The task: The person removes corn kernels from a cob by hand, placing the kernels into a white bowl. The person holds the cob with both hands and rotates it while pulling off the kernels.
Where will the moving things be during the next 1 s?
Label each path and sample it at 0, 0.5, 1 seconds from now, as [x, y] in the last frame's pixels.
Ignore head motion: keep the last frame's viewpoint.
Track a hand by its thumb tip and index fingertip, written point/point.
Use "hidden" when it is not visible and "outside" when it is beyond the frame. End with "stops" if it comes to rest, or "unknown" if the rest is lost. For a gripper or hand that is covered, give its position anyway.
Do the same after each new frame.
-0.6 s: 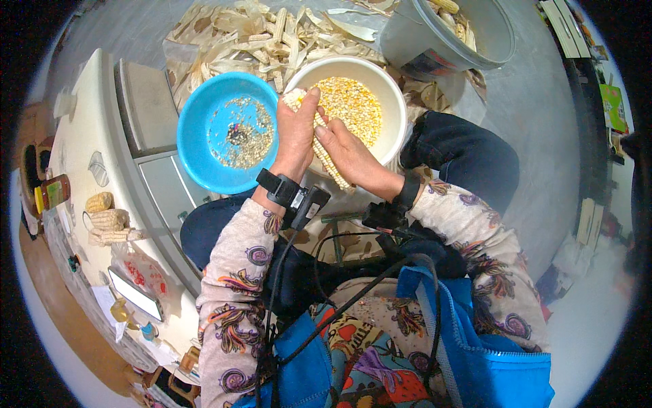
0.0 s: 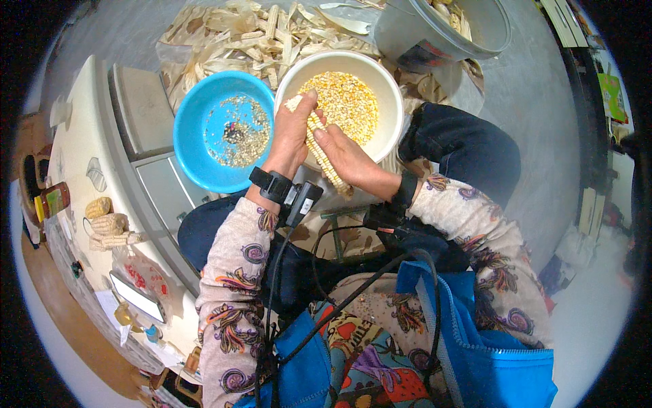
left hand: [310, 92]/[315, 96] [323, 107]/[315, 88] [319, 110]/[315, 100]
right hand: [319, 128]/[316, 133] [324, 120]/[316, 118] [322, 127]/[318, 124]

